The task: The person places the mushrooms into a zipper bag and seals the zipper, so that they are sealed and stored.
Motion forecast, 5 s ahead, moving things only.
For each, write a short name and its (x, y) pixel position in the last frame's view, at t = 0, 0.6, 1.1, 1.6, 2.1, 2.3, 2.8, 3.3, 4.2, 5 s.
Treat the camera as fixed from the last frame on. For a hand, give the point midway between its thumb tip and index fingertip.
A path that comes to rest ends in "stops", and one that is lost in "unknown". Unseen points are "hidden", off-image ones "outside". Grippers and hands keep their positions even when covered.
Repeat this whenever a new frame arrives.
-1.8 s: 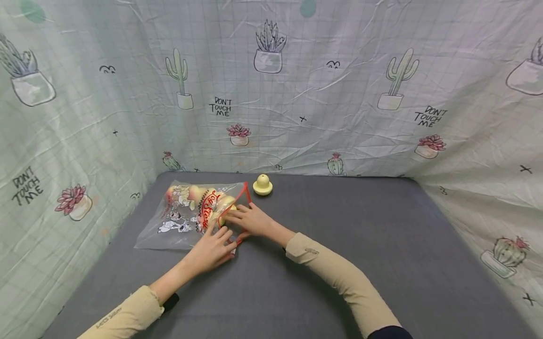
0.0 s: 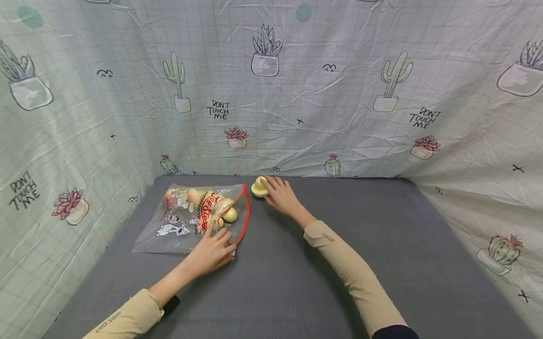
pale yellow toy mushroom: (260, 187) (260, 188) (259, 188) (260, 189) (261, 191) (262, 191) (263, 192) (264, 194) (264, 202) (256, 213)
right hand: (261, 189) (258, 185) (259, 185) (257, 187) (260, 189) (261, 189) (261, 192) (266, 194) (267, 203) (258, 213)

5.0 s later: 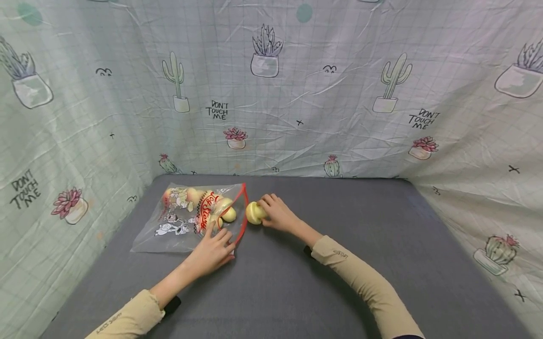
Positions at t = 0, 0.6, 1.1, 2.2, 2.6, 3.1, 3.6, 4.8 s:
pale yellow toy mushroom: (255, 213) (244, 221) (236, 223) (230, 222) (229, 223) (229, 224) (226, 222) (220, 220)
right hand: (257, 213) (245, 221) (237, 224) (229, 229) (232, 229) (238, 232) (234, 233) (227, 233)

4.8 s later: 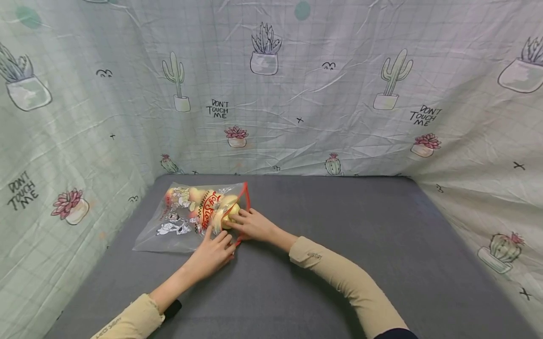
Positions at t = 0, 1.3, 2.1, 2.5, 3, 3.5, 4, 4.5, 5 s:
right hand: (228, 233) (227, 234) (226, 234) (231, 230) (237, 232) (237, 236) (230, 244) stops

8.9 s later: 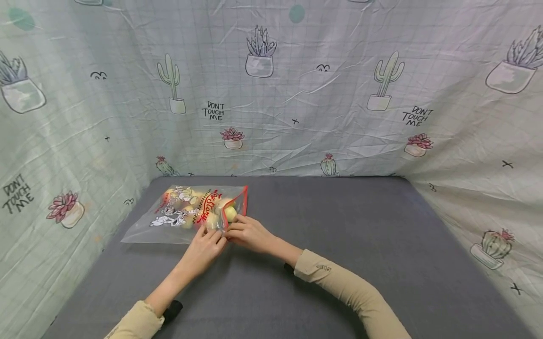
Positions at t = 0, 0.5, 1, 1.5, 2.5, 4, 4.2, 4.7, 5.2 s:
right hand: (224, 240) (224, 239) (225, 237) (224, 234) (225, 224) (232, 217) (234, 215) (236, 212) (235, 207)

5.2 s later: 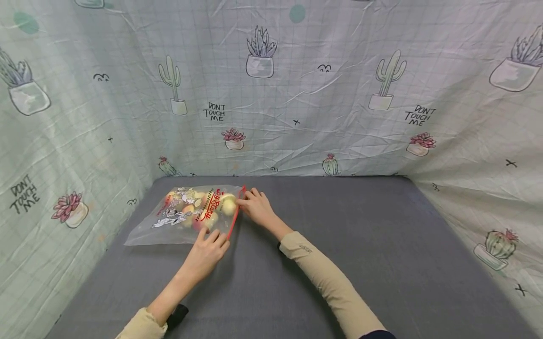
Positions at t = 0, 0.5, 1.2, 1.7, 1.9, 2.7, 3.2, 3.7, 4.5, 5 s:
pale yellow toy mushroom: (228, 204) (228, 204) (227, 206) (227, 209) (226, 210) (225, 213) stops
left hand: (221, 244) (219, 244) (217, 248) (215, 252) (215, 252) (207, 258) stops
right hand: (236, 206) (236, 203) (238, 202) (239, 202) (239, 202) (239, 202) (241, 201) (242, 200) stops

